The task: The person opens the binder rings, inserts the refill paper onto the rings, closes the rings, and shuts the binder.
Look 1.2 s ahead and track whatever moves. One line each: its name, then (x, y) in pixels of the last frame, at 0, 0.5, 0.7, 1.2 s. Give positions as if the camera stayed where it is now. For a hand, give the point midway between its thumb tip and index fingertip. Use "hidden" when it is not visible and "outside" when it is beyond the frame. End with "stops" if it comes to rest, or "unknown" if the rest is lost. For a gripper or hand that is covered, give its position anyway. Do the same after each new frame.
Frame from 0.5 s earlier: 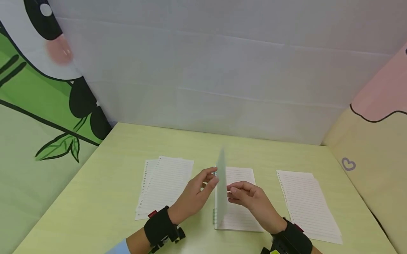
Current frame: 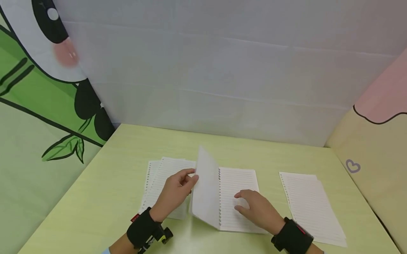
blue-and-white ring binder notebook: (228, 199) (224, 200) (228, 201) (235, 204)
left hand: (193, 174) (181, 183) (182, 189) (187, 194)
right hand: (228, 203) (237, 212) (243, 214) (251, 216)

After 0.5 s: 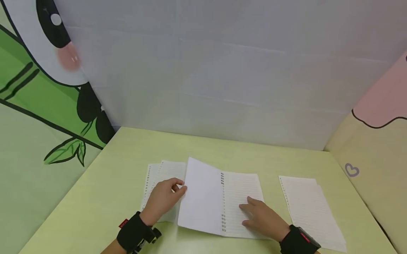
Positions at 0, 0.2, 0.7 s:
blue-and-white ring binder notebook: (224, 202) (228, 204) (235, 207)
left hand: (181, 186) (182, 192) (187, 197)
right hand: (237, 215) (243, 217) (251, 219)

